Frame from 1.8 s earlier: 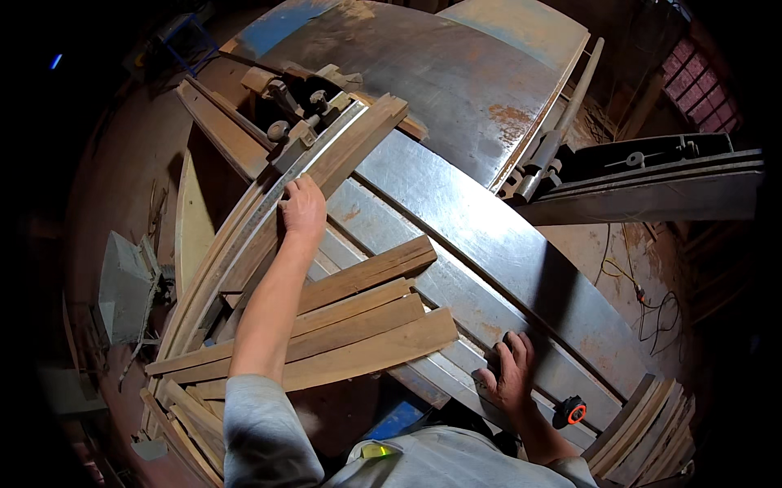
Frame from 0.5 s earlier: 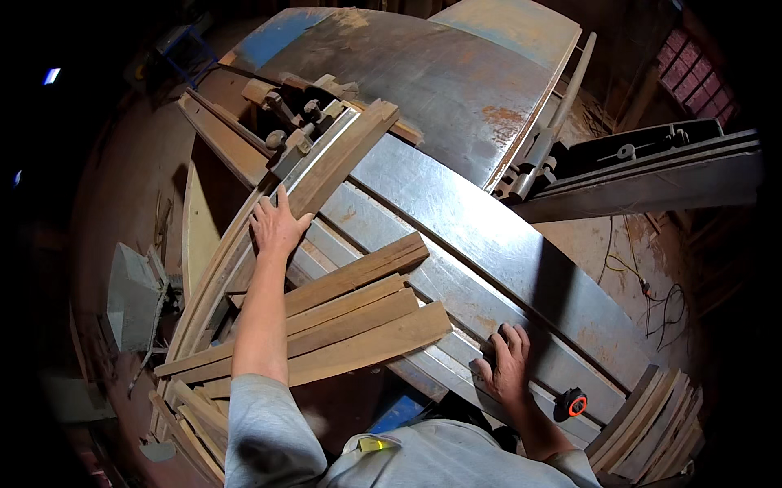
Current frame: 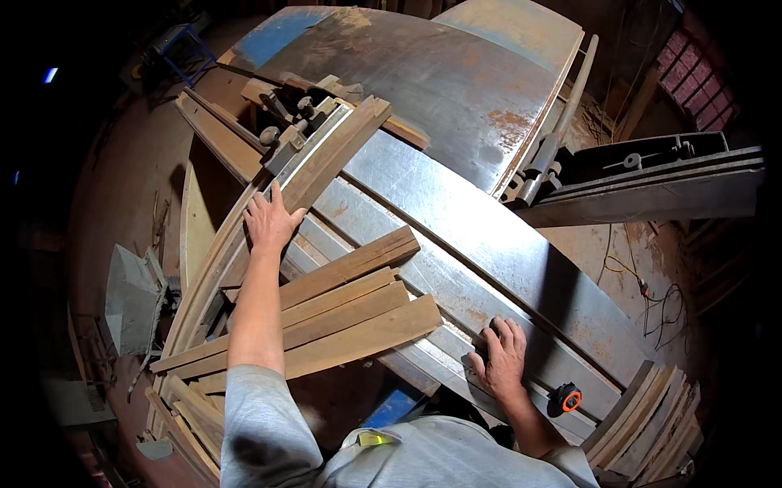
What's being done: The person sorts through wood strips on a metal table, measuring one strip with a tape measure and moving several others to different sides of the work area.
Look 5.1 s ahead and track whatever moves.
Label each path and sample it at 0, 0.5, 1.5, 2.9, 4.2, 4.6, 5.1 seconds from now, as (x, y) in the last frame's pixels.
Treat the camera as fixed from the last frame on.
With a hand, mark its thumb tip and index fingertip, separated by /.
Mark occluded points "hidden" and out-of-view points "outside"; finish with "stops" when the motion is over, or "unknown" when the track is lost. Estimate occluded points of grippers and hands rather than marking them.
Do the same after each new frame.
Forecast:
thick brown wooden plank: (299, 193) (298, 193) (296, 192) (286, 210) (288, 205) (269, 228) (249, 239)
grooved metal sliding saw table: (458, 260) (456, 257) (453, 251) (450, 237) (458, 255) stops
left hand: (301, 212)/(272, 181) (300, 211)/(272, 181) (301, 209)/(272, 180) (308, 189)/(298, 173) (260, 259)/(247, 220) (260, 280)/(226, 245) (259, 285)/(230, 246)
right hand: (471, 357)/(487, 332) (471, 354)/(486, 328) (472, 345)/(485, 319) (478, 337)/(491, 311) (462, 340)/(481, 309) stops

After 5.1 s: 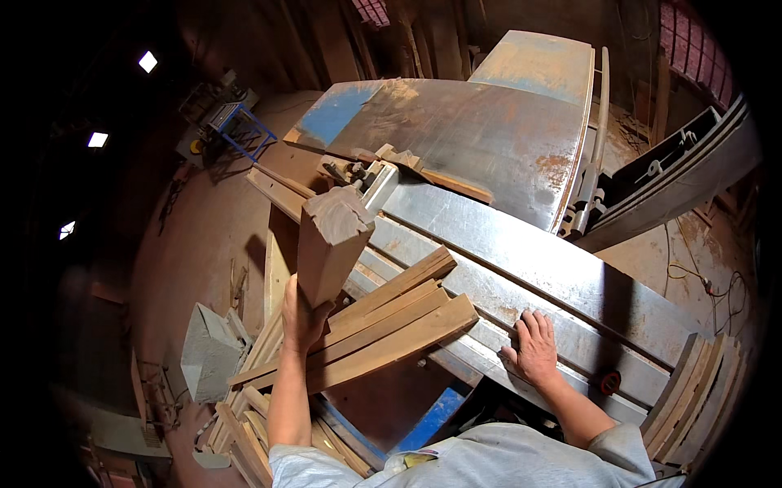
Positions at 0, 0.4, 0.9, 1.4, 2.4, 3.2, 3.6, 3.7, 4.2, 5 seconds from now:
thick brown wooden plank: (323, 266) (337, 251) (292, 209) (349, 251) (394, 239) (380, 225) stops
left hand: (330, 301)/(308, 270) (340, 291)/(329, 261) (306, 238)/(288, 217) (318, 252)/(322, 246) (390, 241)/(379, 237) (386, 235)/(370, 225) (383, 235)/(361, 220) (383, 239)/(359, 221) stops

